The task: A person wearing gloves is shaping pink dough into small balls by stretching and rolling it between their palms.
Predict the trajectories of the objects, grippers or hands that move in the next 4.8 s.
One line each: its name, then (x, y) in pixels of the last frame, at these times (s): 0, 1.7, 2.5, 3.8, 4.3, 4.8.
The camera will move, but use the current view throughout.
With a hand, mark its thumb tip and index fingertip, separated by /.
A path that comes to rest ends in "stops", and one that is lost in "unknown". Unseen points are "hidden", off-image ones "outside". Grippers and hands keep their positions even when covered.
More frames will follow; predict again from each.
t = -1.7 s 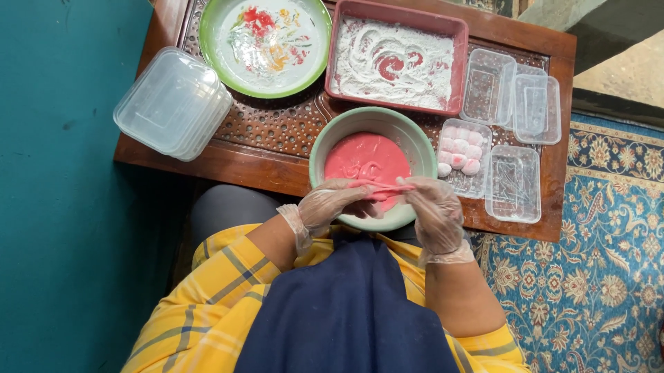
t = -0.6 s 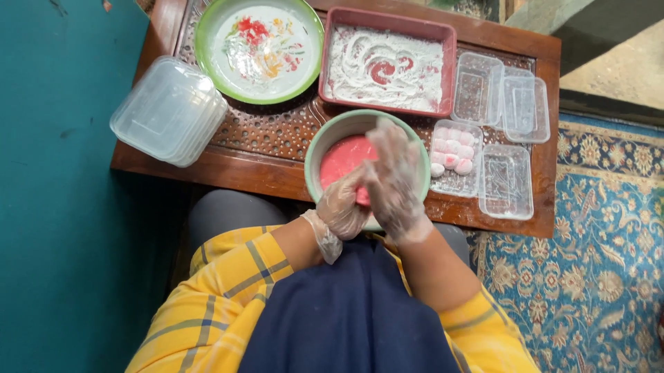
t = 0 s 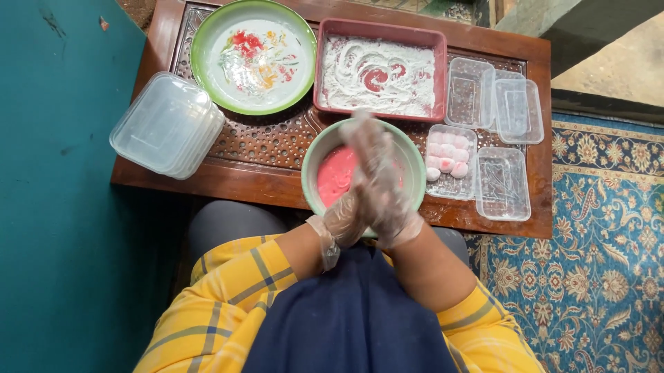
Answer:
pink dough ball: hidden (359, 200) hidden (373, 203) (366, 202) (358, 202)
left hand: (344, 191)/(360, 167) (326, 146)/(372, 131) (335, 207)/(325, 146) (377, 189)/(381, 155) (395, 199)/(400, 178) (367, 154)/(345, 103)
right hand: (352, 193)/(358, 137) (348, 186)/(357, 153) (314, 180)/(313, 138) (366, 160)/(381, 112) (382, 159)/(384, 107) (359, 167)/(352, 157)

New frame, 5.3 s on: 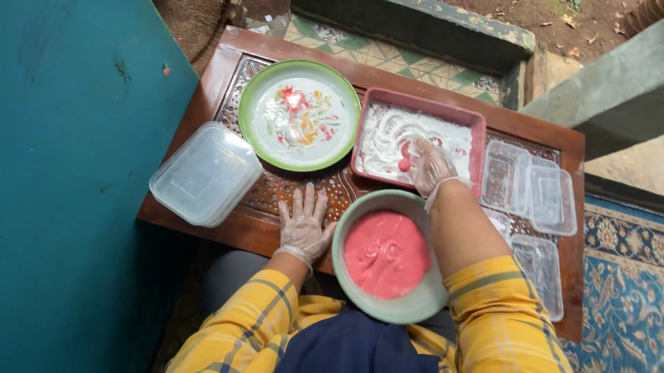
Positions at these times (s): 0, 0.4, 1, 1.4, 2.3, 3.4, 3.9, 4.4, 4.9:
pink dough ball: (405, 164) (391, 155) hidden hidden hidden (511, 212) (479, 260) (472, 260) (469, 259)
right hand: (419, 138)/(418, 144) (394, 165)/(391, 160) (375, 149)/(374, 133) (392, 156)/(399, 136) (417, 156)/(422, 151) (511, 213)/(507, 208) (474, 259)/(477, 252) (466, 267)/(481, 261) (459, 270)/(466, 263)

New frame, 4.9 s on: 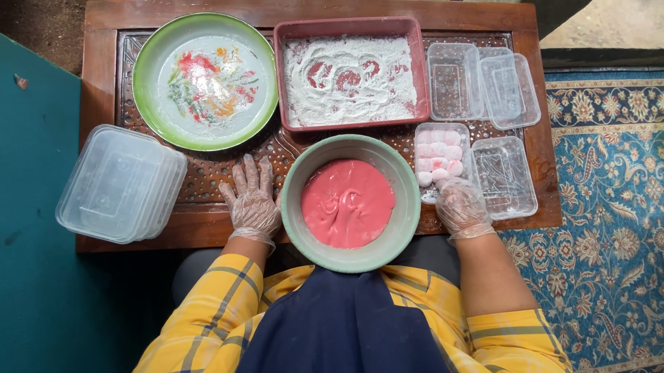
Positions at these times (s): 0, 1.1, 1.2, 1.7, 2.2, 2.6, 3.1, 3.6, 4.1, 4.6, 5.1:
stretchy piece of pink dough: hidden hidden hidden hidden hidden (347, 214) (341, 234) (409, 236) (365, 211) (326, 192) (331, 222)
left hand: (283, 190)/(265, 162) (284, 189)/(265, 162) (283, 190)/(265, 163) (269, 193)/(257, 165) (344, 236)/(331, 190) (341, 229)/(332, 196) (346, 236)/(335, 204) (349, 244)/(335, 208) (359, 225)/(357, 188) (330, 203)/(329, 204) (330, 228)/(333, 231)
right hand: (432, 190)/(438, 181) (441, 173)/(438, 174) (448, 174)/(446, 171) (351, 216)/(356, 193) (342, 211)/(338, 212) (351, 219)/(344, 203) (344, 242)/(338, 234) (386, 245)/(388, 229) (366, 219)/(370, 196) (377, 203)/(380, 186) (339, 244)/(346, 243)

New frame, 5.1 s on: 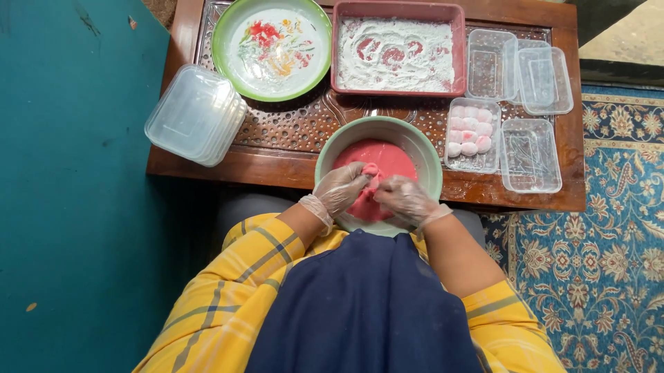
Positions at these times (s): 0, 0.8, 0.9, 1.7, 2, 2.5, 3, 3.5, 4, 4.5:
stretchy piece of pink dough: (370, 172) (378, 188) (384, 186) (381, 188) (379, 176) (367, 184) (359, 179) (384, 193) stops
left hand: (371, 172)/(372, 176) (375, 171)/(380, 192) (381, 181)/(381, 185) (369, 189)/(369, 199) (353, 175)/(361, 179) (368, 180)/(369, 193) (357, 170)/(358, 179) (367, 191)/(369, 200) (375, 193)/(379, 193) (363, 194)/(367, 199)
right hand: (373, 195)/(379, 198) (379, 195)/(379, 197) (372, 196)/(371, 194) (393, 187)/(394, 179) (403, 170)/(404, 159) (362, 191)/(357, 184) (406, 181)/(406, 167) (401, 192)/(395, 186) (363, 207)/(358, 196) (400, 200)/(395, 193)

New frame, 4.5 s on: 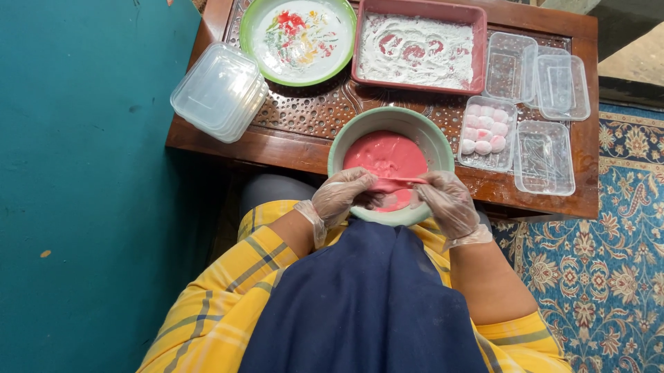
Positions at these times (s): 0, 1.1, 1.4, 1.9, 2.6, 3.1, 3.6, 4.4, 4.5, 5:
stretchy piece of pink dough: (394, 183) (392, 185) (377, 188) (405, 183) (394, 195) (391, 181) (389, 188) (377, 186) (378, 187) (402, 185)
left hand: (377, 179)/(380, 184) (373, 179)/(380, 180) (384, 192)/(385, 194) (375, 184)/(379, 181) (388, 191)/(388, 196) (376, 173)/(389, 179) (386, 192)/(387, 193) (385, 188)/(392, 181) (381, 191)/(389, 185) (366, 182)/(369, 180)
right hand: (411, 190)/(408, 183) (408, 190)/(400, 167) (377, 203)/(377, 187) (427, 190)/(420, 180) (395, 204)/(391, 185) (397, 189)/(396, 160) (397, 197)/(391, 190) (381, 202)/(376, 176) (384, 199)/(378, 181) (425, 195)/(427, 182)

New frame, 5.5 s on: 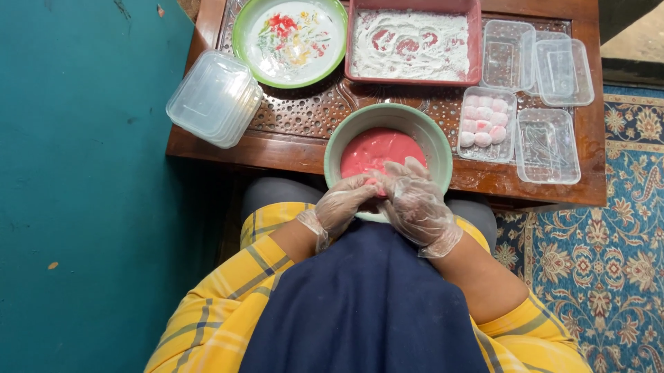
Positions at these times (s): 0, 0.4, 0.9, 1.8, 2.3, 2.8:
stretchy piece of pink dough: (377, 186) (399, 190) (369, 184) (376, 182) (383, 184) (368, 185)
left hand: (379, 187)/(384, 185) (369, 188)/(373, 187) (384, 186)/(390, 182) (368, 166)/(387, 178) (378, 173)/(387, 177) (342, 148)/(385, 139)
right hand: (382, 207)/(373, 182) (421, 200)/(413, 191) (375, 206)/(369, 184) (386, 186)/(385, 163) (380, 191)/(383, 168) (375, 189)/(382, 162)

